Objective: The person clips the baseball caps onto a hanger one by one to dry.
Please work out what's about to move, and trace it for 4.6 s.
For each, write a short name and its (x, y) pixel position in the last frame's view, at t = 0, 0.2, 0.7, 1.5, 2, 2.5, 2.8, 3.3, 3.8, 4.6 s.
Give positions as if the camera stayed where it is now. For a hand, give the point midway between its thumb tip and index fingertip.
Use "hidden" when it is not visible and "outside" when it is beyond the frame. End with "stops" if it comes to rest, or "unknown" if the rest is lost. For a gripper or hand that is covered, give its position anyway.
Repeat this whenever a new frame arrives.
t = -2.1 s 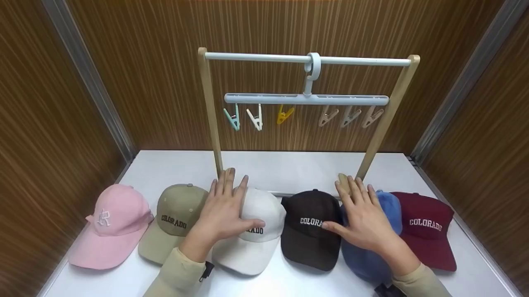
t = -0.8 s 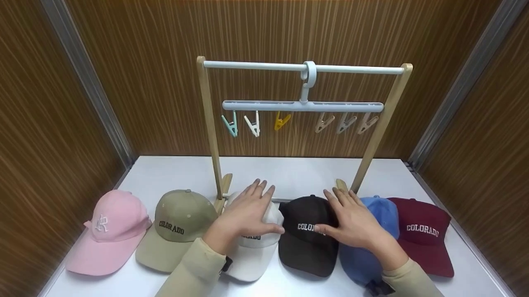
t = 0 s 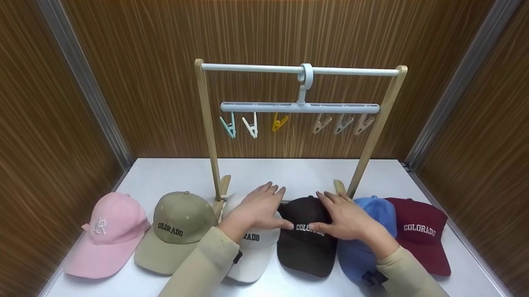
left hand: (293, 204) (295, 203) (299, 205) (303, 215) (303, 214) (304, 214) (304, 213) (303, 211) (301, 209) (304, 200)

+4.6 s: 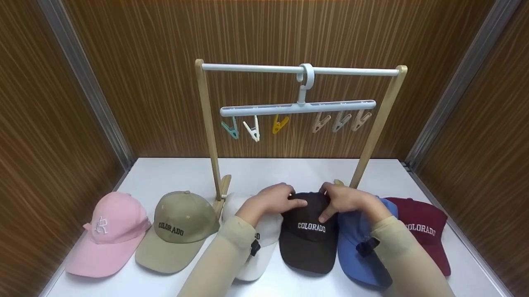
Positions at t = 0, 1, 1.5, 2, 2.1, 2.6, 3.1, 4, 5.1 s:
dark brown Colorado baseball cap: (308, 232) (308, 228) (308, 224) (309, 220) (309, 219) (311, 217) (313, 217) (312, 217) (314, 207)
left hand: (304, 200) (304, 197) (305, 193) (307, 191) (307, 190) (308, 190) (309, 189) (311, 191) (310, 183)
right hand: (322, 204) (321, 199) (321, 191) (324, 188) (324, 187) (326, 187) (325, 187) (330, 193) (332, 182)

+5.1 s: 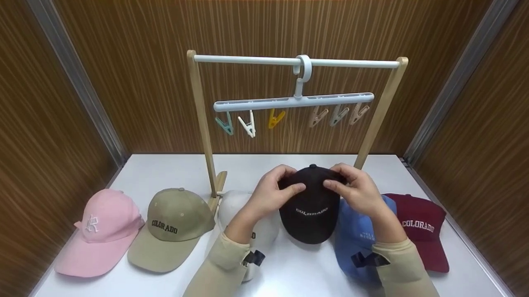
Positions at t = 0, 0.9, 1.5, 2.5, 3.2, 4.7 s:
dark brown Colorado baseball cap: (311, 204) (308, 200) (308, 189) (306, 171) (306, 162) (304, 163)
left hand: (307, 179) (308, 174) (309, 163) (308, 144) (307, 134) (306, 135)
right hand: (329, 178) (329, 173) (330, 163) (331, 147) (330, 138) (336, 132)

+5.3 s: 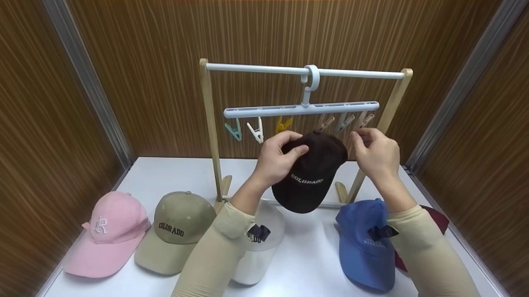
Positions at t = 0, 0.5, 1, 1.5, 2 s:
right hand: (360, 131) (360, 130) (368, 119) (369, 112) (370, 111)

